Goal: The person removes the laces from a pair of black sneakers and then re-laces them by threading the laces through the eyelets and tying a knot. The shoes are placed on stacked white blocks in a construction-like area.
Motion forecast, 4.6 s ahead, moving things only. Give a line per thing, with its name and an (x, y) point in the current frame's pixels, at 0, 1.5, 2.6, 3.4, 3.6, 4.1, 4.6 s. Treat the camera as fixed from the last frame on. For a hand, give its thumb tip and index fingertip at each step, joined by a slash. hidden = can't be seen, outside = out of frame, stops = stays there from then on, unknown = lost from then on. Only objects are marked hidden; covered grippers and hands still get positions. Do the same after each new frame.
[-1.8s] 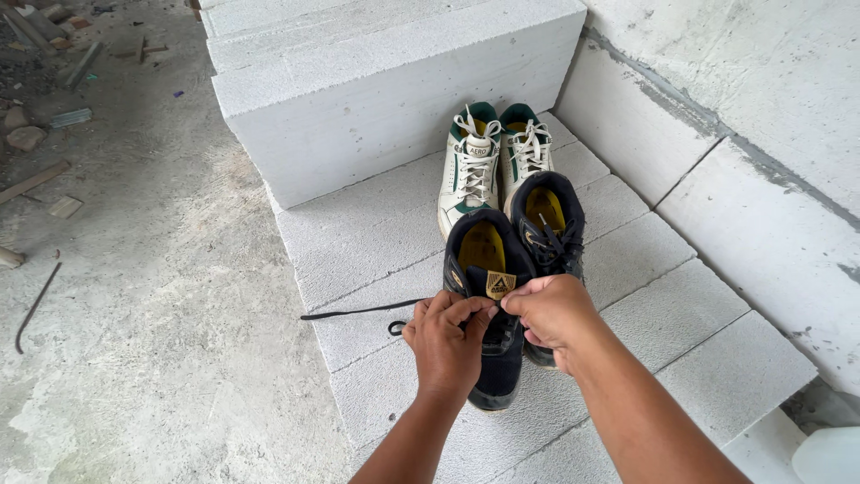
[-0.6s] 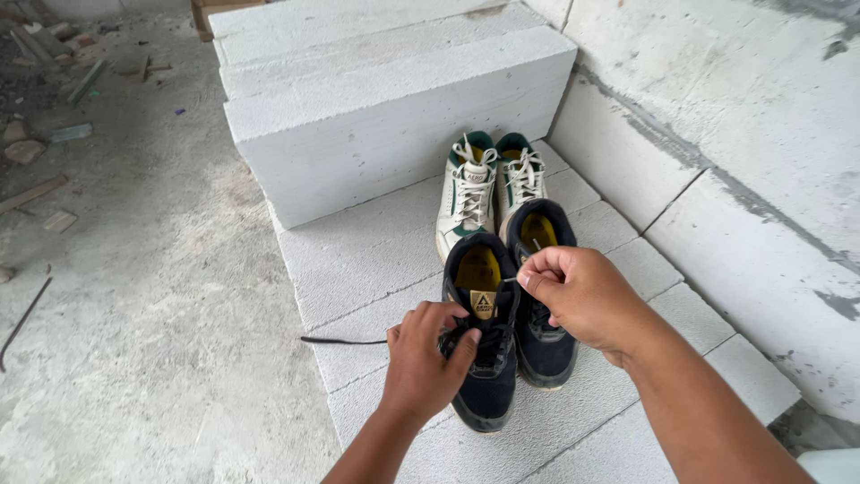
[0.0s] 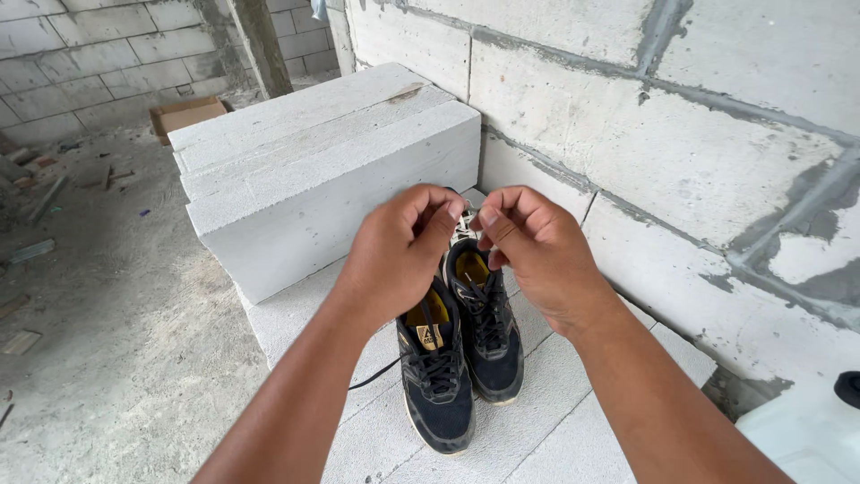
black shoelace: (438, 343) (456, 359) (471, 326) (449, 373) (448, 372) (441, 371) (433, 355)
left hand: (458, 208)/(462, 219) (451, 343)/(449, 345) (391, 338)/(391, 318) (447, 336)/(440, 337) (446, 332)/(437, 336) (397, 348)/(412, 381) (355, 338)/(369, 338)
right hand: (483, 210)/(477, 220) (466, 338)/(459, 348) (569, 222)/(558, 230) (449, 408)/(469, 391) (451, 410)/(470, 391) (480, 347)/(471, 372) (499, 319)/(491, 331)

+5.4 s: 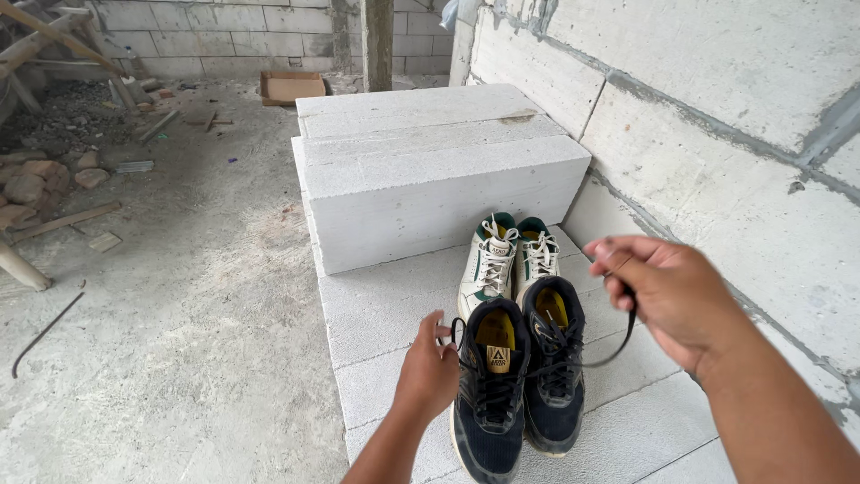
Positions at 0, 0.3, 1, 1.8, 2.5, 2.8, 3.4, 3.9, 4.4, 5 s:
black shoelace: (517, 379) (500, 384) (478, 380) (472, 381) (471, 383) (489, 385) (483, 394) (472, 386) (484, 386) (485, 369)
left hand: (447, 348)/(441, 315) (485, 350)/(461, 355) (468, 357)/(468, 365) (467, 358)/(468, 366) (463, 364)/(466, 378) (409, 355)/(413, 365) (458, 373)/(456, 378) (343, 367)/(330, 371) (467, 388)/(461, 381) (462, 302)/(443, 343)
right hand: (603, 257)/(588, 258) (524, 351)/(520, 356) (486, 363)/(489, 367) (484, 363)/(484, 366) (479, 352)/(482, 352) (518, 361)/(518, 345) (519, 368)/(518, 352) (525, 363)/(522, 349) (524, 379)/(525, 361) (528, 370)/(524, 366)

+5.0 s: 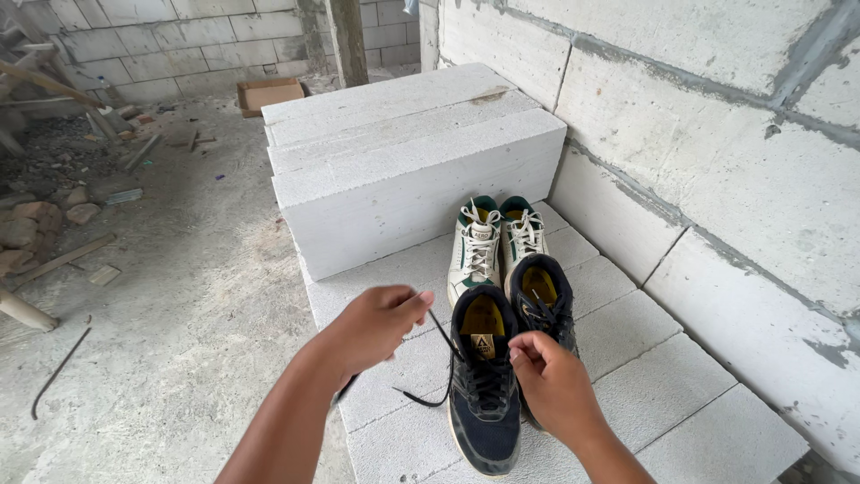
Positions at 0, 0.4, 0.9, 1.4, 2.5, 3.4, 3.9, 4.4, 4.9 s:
black shoelace: (462, 359) (477, 372) (482, 369) (497, 373) (510, 363) (506, 374) (509, 371) (495, 375) (492, 376)
left hand: (431, 295)/(419, 338) (507, 272)/(492, 314) (481, 256)/(479, 228) (487, 338)/(495, 333) (502, 342)/(496, 349) (497, 353)/(494, 348) (505, 349)/(503, 352) (454, 315)/(457, 308) (469, 363)/(459, 365)
right hand: (512, 354)/(510, 350) (490, 332)/(482, 325) (512, 346)/(516, 359) (524, 351)/(515, 361) (526, 352)/(512, 361) (519, 356)/(528, 375) (522, 346)/(515, 350) (617, 364)/(607, 363) (524, 355)/(530, 348)

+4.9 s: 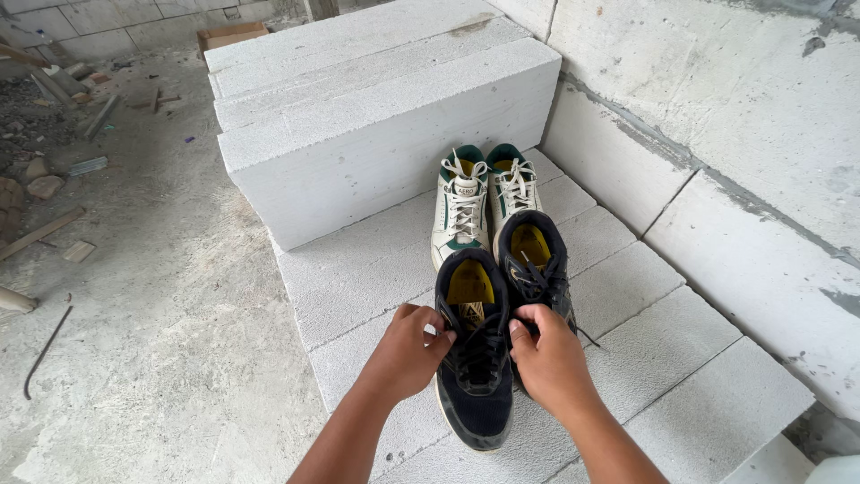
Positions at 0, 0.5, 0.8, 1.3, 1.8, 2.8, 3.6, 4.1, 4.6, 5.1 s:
black shoelace: (478, 347) (477, 344) (476, 345) (477, 345) (467, 336) (458, 343) (443, 341) (444, 341) stops
left hand: (452, 335)/(442, 336) (405, 329)/(406, 337) (401, 331)/(399, 337) (405, 331)/(395, 327) (479, 291)/(493, 267) (455, 308)/(422, 337) (440, 307)/(442, 325) (433, 309)/(443, 327) (431, 313)/(438, 328) (399, 315)/(413, 320)
right hand: (513, 323)/(520, 314) (554, 319)/(558, 336) (556, 318)/(562, 338) (603, 330)/(605, 318) (502, 276)/(493, 250) (464, 314)/(465, 313) (449, 312)/(457, 320) (445, 312)/(457, 326) (454, 318)/(457, 317) (491, 283)/(485, 287)

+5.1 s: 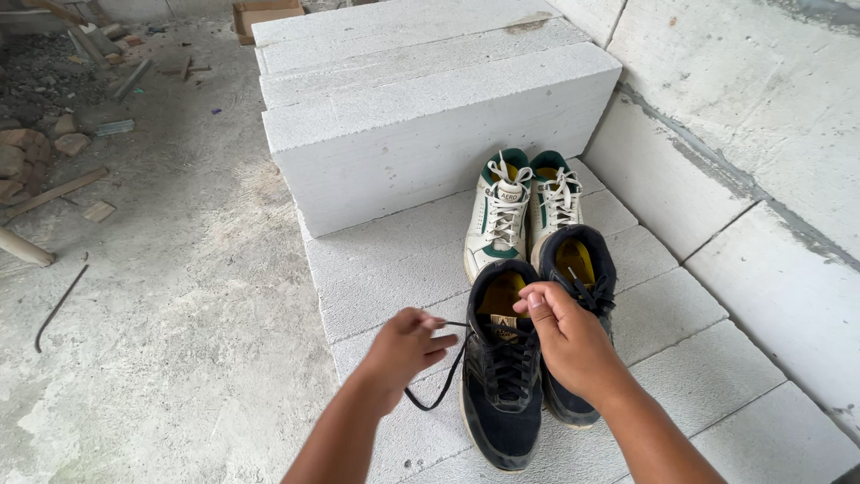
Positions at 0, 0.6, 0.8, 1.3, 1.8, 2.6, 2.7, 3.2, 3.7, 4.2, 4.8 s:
black shoelace: (481, 355) (475, 349) (478, 353) (511, 368) (516, 354) (525, 351) (528, 351) (522, 351) stops
left hand: (429, 320)/(443, 326) (381, 333)/(392, 344) (463, 383)/(452, 394) (536, 262)/(573, 235) (532, 315)/(526, 308) (525, 321)/(528, 326) (529, 317)/(527, 318) (482, 330)/(462, 278) (509, 397)/(491, 298) (487, 361)/(469, 280) (510, 313)/(496, 316)
right hand: (534, 298)/(524, 300) (579, 286)/(547, 287) (593, 311)/(569, 307) (563, 307)/(562, 272) (532, 319)/(544, 343) (549, 325)/(536, 329) (550, 322)/(536, 333) (574, 354)/(571, 366) (609, 419)/(599, 417) (641, 388)/(639, 400) (581, 335)/(565, 332)

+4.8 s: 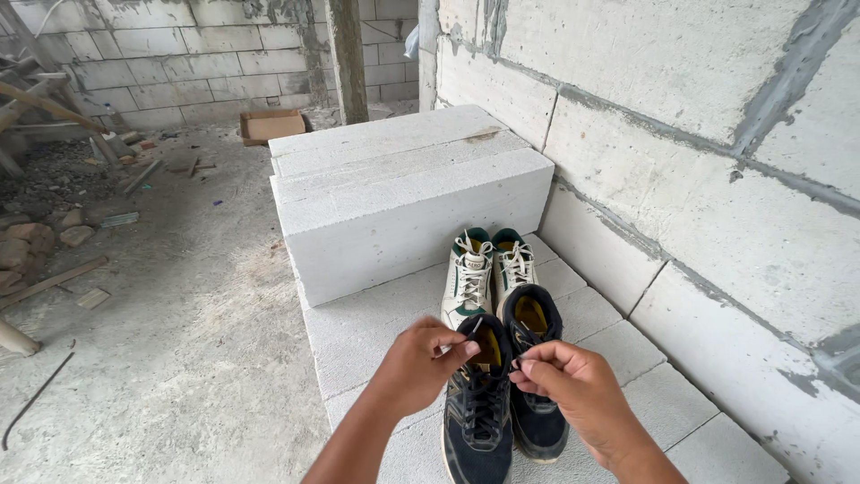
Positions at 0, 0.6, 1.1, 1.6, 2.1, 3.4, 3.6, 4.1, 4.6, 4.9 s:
black shoelace: (484, 384) (500, 374) (494, 373) (492, 374) (490, 374) (494, 377) (493, 378) (482, 393) stops
left hand: (475, 348)/(465, 354) (522, 360)/(529, 360) (507, 331)/(512, 356) (483, 328)/(493, 320) (490, 328)/(503, 319) (502, 362)/(506, 361) (497, 371)/(497, 365) (437, 375)/(427, 356) (480, 383)/(462, 381) (460, 377)/(457, 382)
right hand: (530, 364)/(520, 364) (516, 348)/(519, 324) (522, 352)/(513, 338) (519, 343)/(510, 351) (496, 347)/(509, 320) (506, 351)/(498, 355) (507, 349)/(501, 355) (536, 377)/(546, 362) (510, 377)/(516, 374) (515, 377)/(519, 374)

